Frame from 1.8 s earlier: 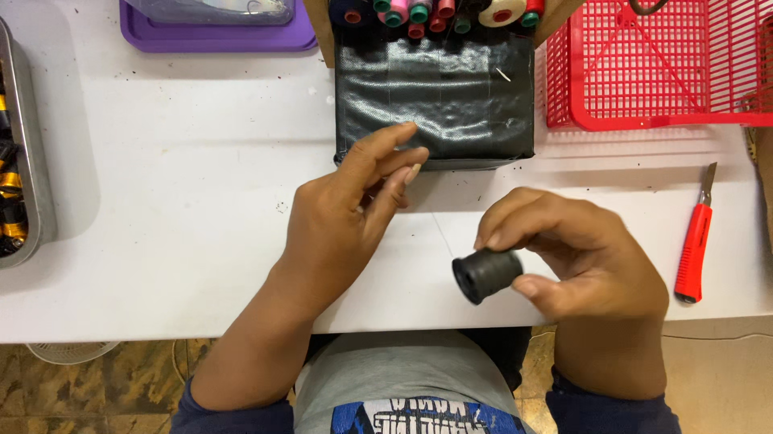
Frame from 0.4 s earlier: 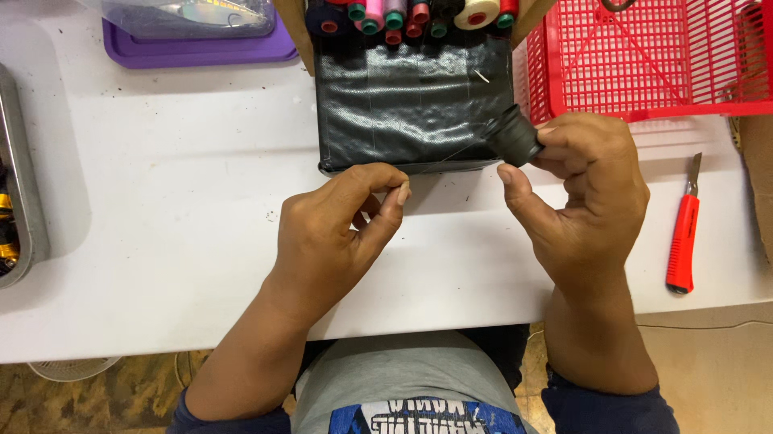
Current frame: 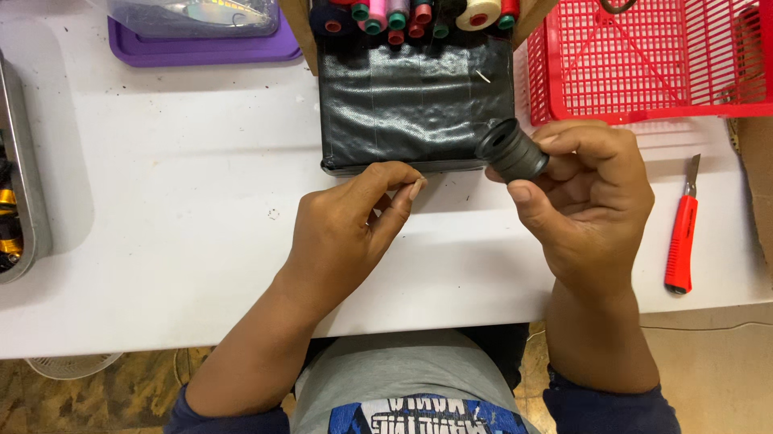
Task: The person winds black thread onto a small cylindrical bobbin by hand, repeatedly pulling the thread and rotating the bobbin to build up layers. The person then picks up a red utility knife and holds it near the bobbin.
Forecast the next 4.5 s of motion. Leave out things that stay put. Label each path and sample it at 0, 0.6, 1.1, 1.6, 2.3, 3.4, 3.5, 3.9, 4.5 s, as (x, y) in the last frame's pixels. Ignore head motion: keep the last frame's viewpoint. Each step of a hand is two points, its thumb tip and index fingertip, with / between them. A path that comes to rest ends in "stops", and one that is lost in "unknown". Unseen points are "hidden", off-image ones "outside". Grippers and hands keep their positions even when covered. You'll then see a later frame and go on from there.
black thread spool: (512, 152) (502, 184) (503, 186) (520, 156) (440, 239) (492, 145) (498, 144) (504, 155) (497, 188)
left hand: (409, 188)/(415, 183) (408, 189)/(420, 176) (407, 189)/(419, 173) (406, 187)/(415, 174) (362, 166)/(368, 150) (396, 190)/(398, 190) (398, 190)/(401, 190) (412, 190)/(416, 174) (409, 197)/(420, 163)
right hand: (516, 187)/(555, 150) (523, 218)/(536, 171) (522, 220)/(536, 173) (537, 185)/(553, 147) (452, 259)/(450, 229) (489, 169)/(517, 147) (493, 166)/(527, 145) (502, 193)/(541, 152) (523, 219)/(530, 175)

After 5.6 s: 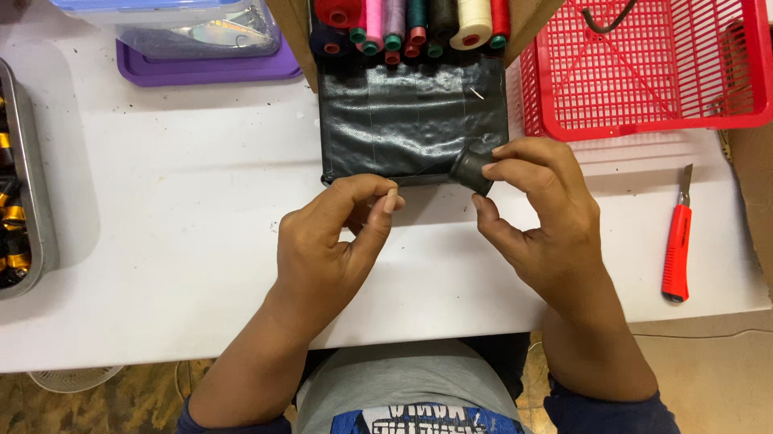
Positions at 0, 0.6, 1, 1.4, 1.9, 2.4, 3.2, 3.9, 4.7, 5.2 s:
black thread spool: (472, 170) (473, 173) (490, 160) (500, 157) (499, 167) (479, 191) (446, 206) (477, 177) (449, 198) (473, 175)
left hand: (388, 202)/(391, 192) (383, 201)/(386, 191) (400, 210)/(403, 197) (403, 210)/(409, 202) (411, 207)/(417, 192) (418, 213)/(424, 193) (390, 207)/(394, 196) (409, 214)/(413, 199) (393, 205)/(396, 197) (405, 211)/(409, 201)
right hand: (474, 192)/(492, 170) (480, 190)/(485, 176) (492, 179)/(511, 162) (496, 177)/(523, 156) (500, 198)/(529, 162) (499, 209)/(509, 176) (450, 226)/(461, 202) (469, 204)/(506, 177) (452, 219)/(463, 195) (469, 201)/(499, 178)

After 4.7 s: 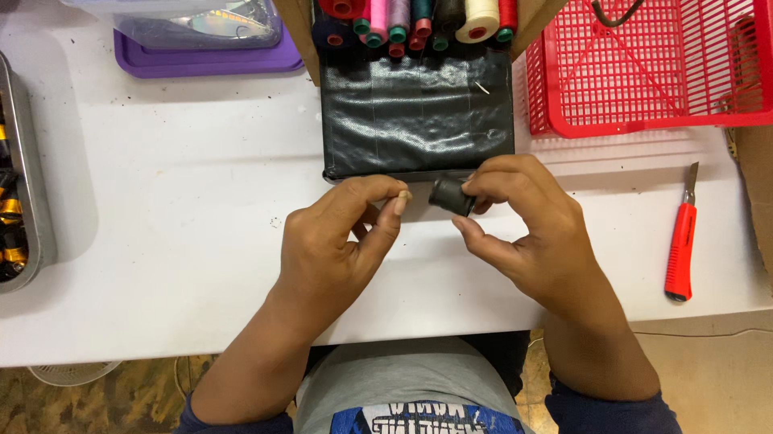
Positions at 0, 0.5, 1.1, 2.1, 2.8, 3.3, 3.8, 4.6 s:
black thread spool: (453, 195) (478, 172) (493, 192) (465, 180) (461, 180) (502, 161) (501, 184) (459, 193)
left hand: (397, 202)/(400, 194) (409, 208)/(412, 198) (406, 207)/(417, 173) (406, 206)/(410, 193) (395, 198)/(399, 185) (410, 203)/(412, 182) (411, 206)/(417, 173) (403, 205)/(403, 203)
right hand: (455, 217)/(467, 192) (473, 198)/(505, 176) (502, 223)/(527, 184) (464, 200)/(486, 178) (466, 198)/(472, 181) (494, 186)/(534, 164) (515, 210)/(534, 175) (461, 216)/(474, 185)

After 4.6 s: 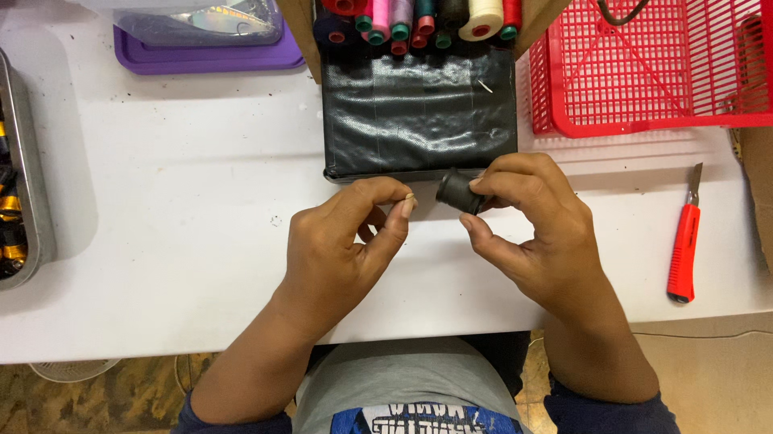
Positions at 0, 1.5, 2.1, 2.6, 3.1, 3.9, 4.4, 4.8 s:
black thread spool: (460, 193) (512, 157) (510, 182) (441, 250) (458, 183) (499, 160) (502, 183) (453, 267)
left hand: (404, 205)/(404, 202) (413, 204)/(415, 186) (416, 205)/(418, 183) (384, 186)/(379, 159) (396, 203)/(399, 198) (414, 205)/(419, 190) (410, 208)/(416, 170) (390, 190)/(392, 154)
right hand: (463, 216)/(476, 185) (510, 188)/(543, 148) (533, 206)/(538, 169) (458, 271)/(452, 238) (464, 207)/(470, 180) (495, 190)/(530, 155) (521, 210)/(532, 171) (475, 284)/(461, 245)

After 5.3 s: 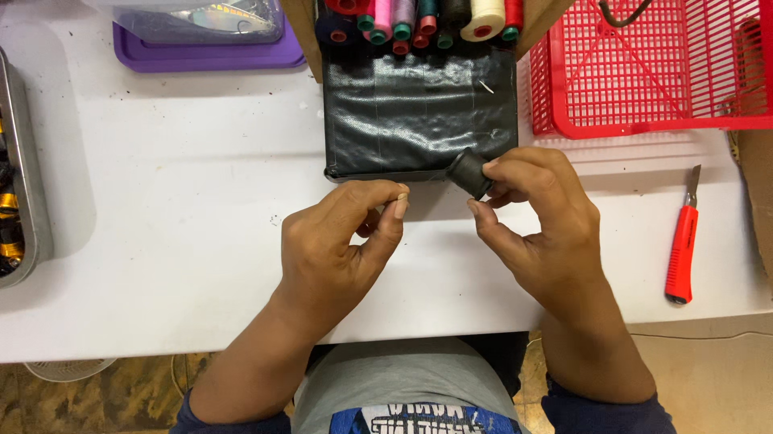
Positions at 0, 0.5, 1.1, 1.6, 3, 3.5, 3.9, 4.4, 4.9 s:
black thread spool: (471, 174) (493, 163) (502, 167) (504, 199) (496, 163) (502, 170) (503, 191) (442, 214) (471, 174)
left hand: (397, 203)/(402, 195) (403, 202)/(408, 197) (416, 205)/(419, 192) (410, 204)/(416, 164) (403, 204)/(409, 199) (413, 204)/(418, 183) (411, 204)/(417, 173) (385, 190)/(386, 170) (402, 202)/(403, 192)
right hand: (473, 198)/(491, 170) (491, 188)/(517, 159) (501, 203)/(536, 164) (530, 224)/(532, 182) (493, 193)/(529, 163) (501, 208)/(539, 168) (521, 220)/(536, 180) (453, 239)/(456, 209) (475, 199)/(494, 171)

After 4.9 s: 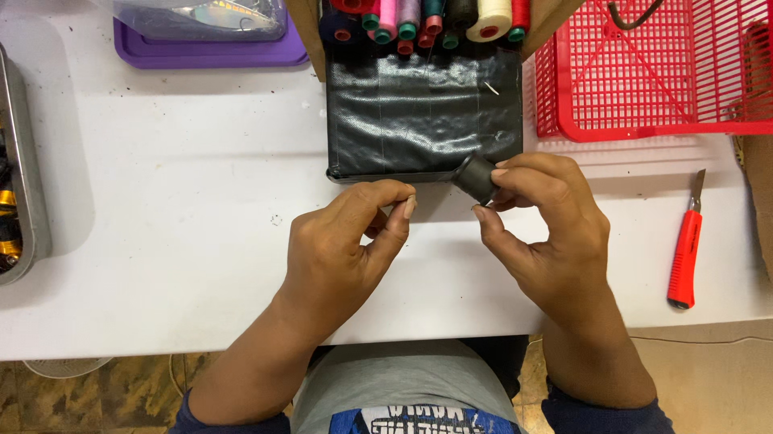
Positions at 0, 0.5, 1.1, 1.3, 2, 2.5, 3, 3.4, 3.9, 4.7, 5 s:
black thread spool: (476, 178) (491, 170) (489, 178) (473, 197) (456, 214) (453, 214) (458, 214) (461, 209) (465, 211) (475, 185) (481, 181)
left hand: (406, 206)/(407, 195) (416, 211)/(418, 195) (418, 213)/(419, 198) (429, 223)/(425, 183) (440, 240)/(444, 184) (440, 237)/(441, 187) (432, 226)/(446, 195) (431, 222)/(447, 191) (438, 232)/(454, 198) (441, 241)/(446, 201) (436, 235)/(443, 201)
right hand: (479, 203)/(500, 176) (489, 198)/(520, 168) (489, 211)/(521, 173) (485, 228)/(503, 189) (455, 243)/(465, 189) (451, 236)/(453, 201) (443, 232)/(454, 195) (456, 230)/(463, 183) (452, 230)/(461, 191) (482, 209)/(482, 162) (493, 205)/(497, 162)

